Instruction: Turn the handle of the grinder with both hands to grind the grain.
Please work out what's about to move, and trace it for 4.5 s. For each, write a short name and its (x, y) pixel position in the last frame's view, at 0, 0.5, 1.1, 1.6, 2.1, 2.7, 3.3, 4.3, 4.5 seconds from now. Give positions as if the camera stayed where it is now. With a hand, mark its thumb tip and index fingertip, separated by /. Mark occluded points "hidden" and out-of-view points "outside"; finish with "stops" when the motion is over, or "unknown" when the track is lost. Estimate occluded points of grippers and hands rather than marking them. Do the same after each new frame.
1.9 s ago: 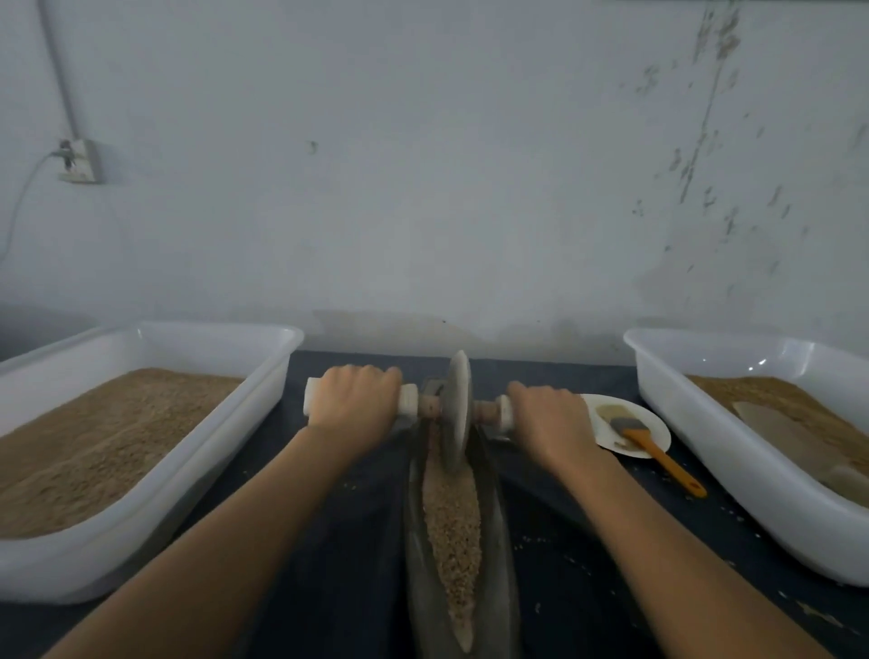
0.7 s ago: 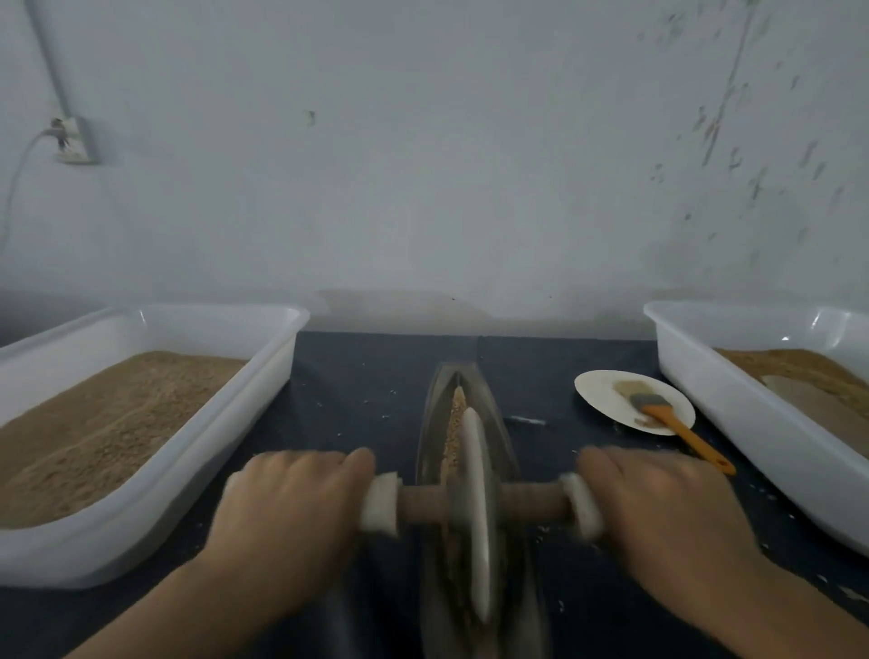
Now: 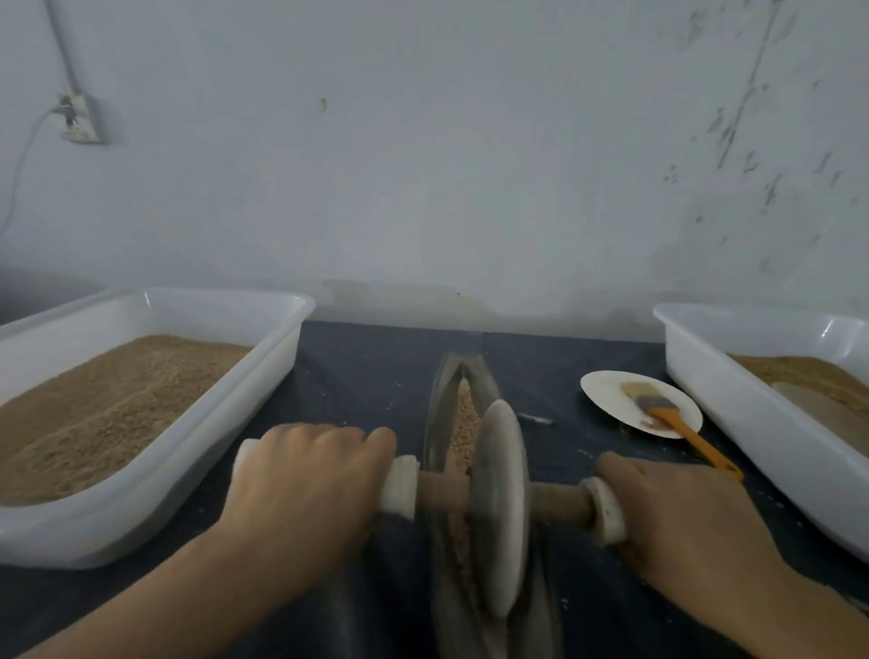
metal grinding wheel with wooden axle handles: (500, 500) (487, 459) (472, 399) (471, 415) (492, 510) (467, 462) (475, 401) (498, 521) (476, 441)
left hand: (351, 532)/(360, 483) (388, 456)/(385, 434) (398, 397)/(386, 387) (392, 410)/(382, 400) (355, 549)/(359, 495) (385, 462)/(372, 455) (406, 395)/(399, 384) (348, 582)/(355, 529) (398, 437)/(386, 421)
right hand: (597, 531)/(612, 509) (595, 499)/(601, 468) (561, 407)/(563, 390) (583, 459)/(580, 422) (660, 583)/(643, 517) (577, 488)/(575, 452) (526, 413)/(534, 395) (633, 609)/(611, 529) (565, 468)/(564, 441)

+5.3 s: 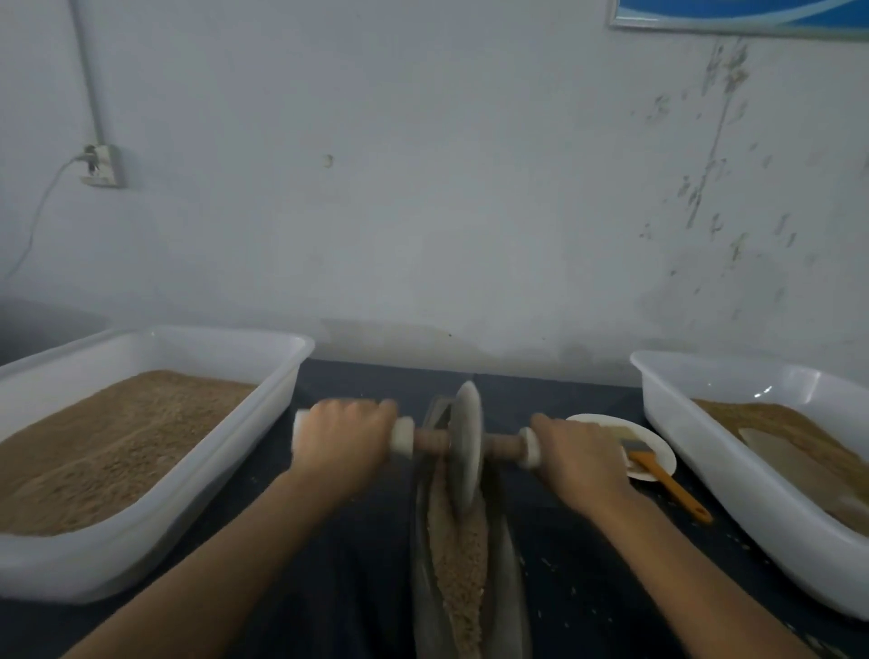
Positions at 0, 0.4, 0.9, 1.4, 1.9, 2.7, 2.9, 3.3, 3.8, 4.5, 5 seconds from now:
metal grinding wheel with wooden axle handles: (466, 444) (472, 553) (446, 440) (460, 477) (466, 555) (476, 550) (460, 450) (455, 524) (472, 438) (451, 435) (478, 547)
left hand: (383, 439)/(381, 428) (364, 563)/(346, 542) (386, 449)/(371, 444) (388, 479)/(372, 470) (382, 520)/(383, 506) (374, 572)/(373, 527) (394, 445)/(383, 441) (373, 547)/(361, 518) (399, 424)/(394, 414) (401, 442)/(386, 440) (397, 537)/(394, 511)
right hand: (532, 453)/(537, 438) (599, 593)/(594, 571) (535, 435)/(531, 417) (545, 480)/(540, 463) (561, 502)/(544, 482) (562, 581)/(569, 548) (532, 463)/(536, 445) (569, 561)/(550, 513) (519, 450)/(532, 440) (519, 437)/(519, 417) (545, 568)/(541, 531)

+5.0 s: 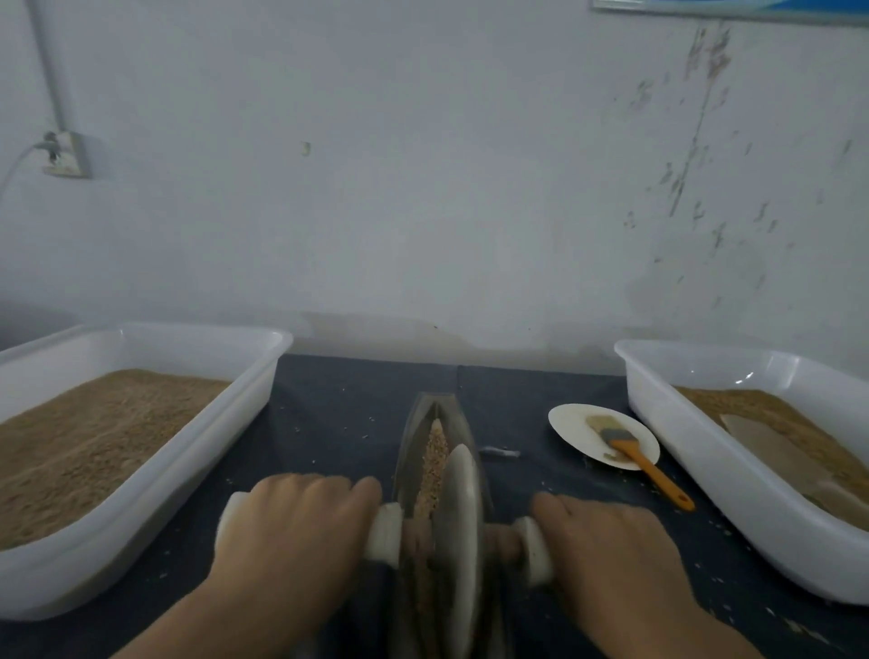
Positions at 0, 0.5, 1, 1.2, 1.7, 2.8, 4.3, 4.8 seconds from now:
metal grinding wheel with wooden axle handles: (459, 543) (450, 524) (432, 431) (439, 510) (447, 431) (462, 567) (451, 542) (454, 499)
left hand: (376, 536)/(371, 510) (374, 550)/(370, 509) (379, 435)/(369, 428) (373, 544)/(367, 509) (383, 418)/(379, 408) (376, 557)/(385, 509) (370, 545)/(368, 511) (379, 494)/(374, 473)
right hand: (528, 563)/(523, 525) (538, 564)/(531, 517) (496, 426)/(497, 407) (530, 540)/(519, 498) (492, 440)/(504, 420) (535, 562)/(526, 525) (551, 591)/(550, 535) (526, 514)/(535, 502)

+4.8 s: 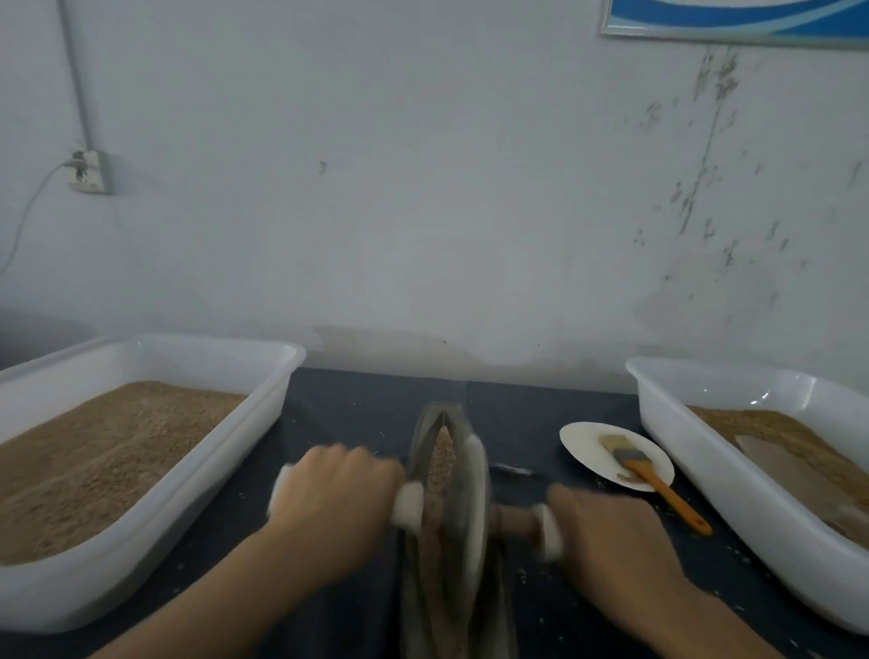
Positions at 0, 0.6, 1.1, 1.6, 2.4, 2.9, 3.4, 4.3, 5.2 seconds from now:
metal grinding wheel with wooden axle handles: (467, 519) (452, 443) (457, 512) (458, 568) (470, 590) (457, 461) (446, 469) (439, 443) (448, 501)
left hand: (392, 513)/(387, 490) (395, 440)/(381, 435) (386, 504)/(376, 493) (362, 604)/(369, 546) (331, 642)/(350, 571) (387, 446)/(383, 441) (371, 481)/(360, 476) (388, 454)/(364, 453) (363, 510)/(348, 501)
right hand: (539, 536)/(549, 524) (527, 448)/(529, 434) (546, 530)/(548, 503) (597, 644)/(587, 582) outside/(618, 603) (521, 462)/(539, 460) (537, 469)/(537, 447) (532, 432)/(530, 423) (569, 514)/(562, 491)

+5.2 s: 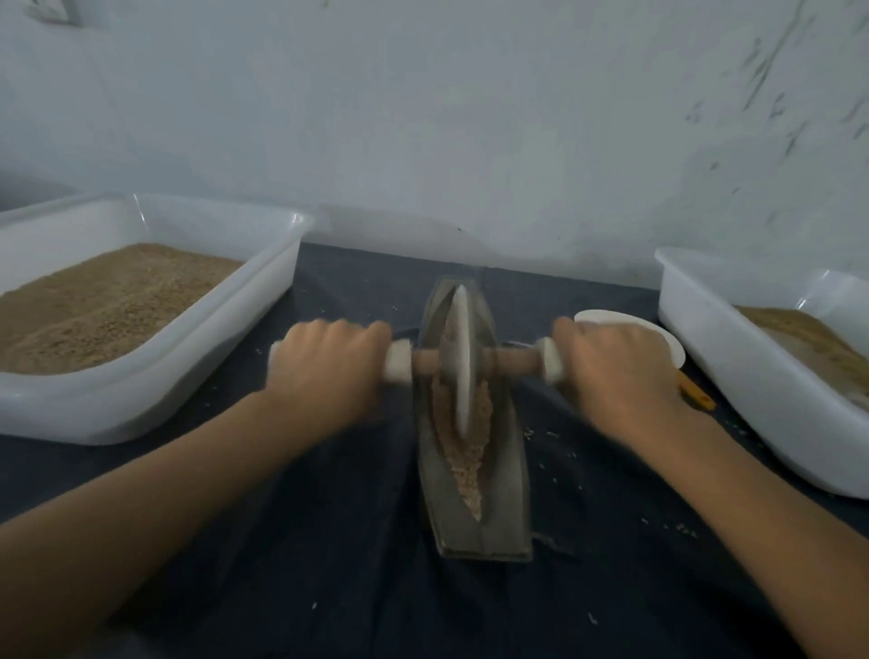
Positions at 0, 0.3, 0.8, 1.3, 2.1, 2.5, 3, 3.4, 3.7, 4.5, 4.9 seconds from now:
metal grinding wheel with wooden axle handles: (463, 361) (476, 405) (484, 381) (463, 304) (461, 303) (500, 430) (473, 354) (458, 359) (465, 340) (454, 358) (468, 364)
left hand: (379, 366)/(365, 354) (338, 427)/(345, 395) (376, 386)/(381, 356) (393, 298)/(385, 290) (392, 301)/(384, 295) (342, 446)/(359, 397) (392, 341)/(386, 327) (383, 362)/(364, 349) (390, 331)/(378, 324) (383, 363)/(369, 350) (384, 360)/(382, 345)
right hand: (580, 382)/(578, 357) (595, 450)/(594, 413) (577, 418)/(581, 393) (545, 307)/(551, 299) (542, 308)/(546, 297) (592, 472)/(612, 442) (556, 373)/(568, 364) (545, 364)/(555, 347) (539, 346)/(554, 340) (562, 367)/(560, 349) (549, 377)/(557, 360)

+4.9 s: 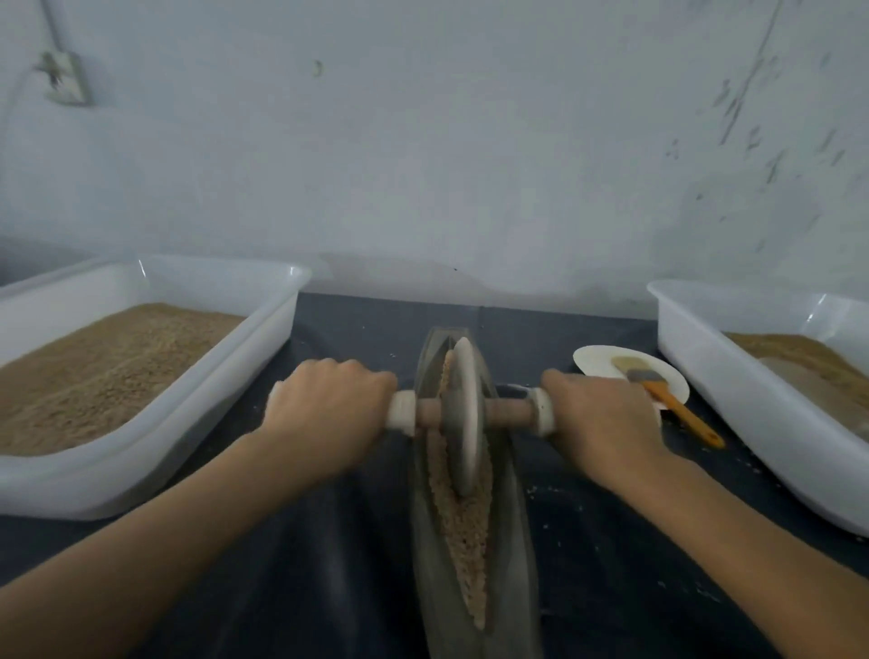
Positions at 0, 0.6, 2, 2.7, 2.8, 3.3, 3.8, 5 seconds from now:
metal grinding wheel with wooden axle handles: (464, 413) (472, 481) (478, 482) (468, 473) (479, 480) (459, 410) (447, 368) (478, 490)
left hand: (379, 413)/(376, 398) (338, 531)/(356, 475) (312, 537)/(334, 491) (340, 504)/(343, 471) (330, 514)/(336, 474) (371, 423)/(366, 408) (390, 370)/(373, 367) (333, 550)/(351, 485)
right hand: (549, 422)/(555, 405) (613, 546)/(598, 484) (634, 528)/(622, 484) (621, 510)/(611, 473) (625, 541)/(623, 497) (556, 426)/(561, 403) (540, 376)/(540, 358) (604, 579)/(604, 497)

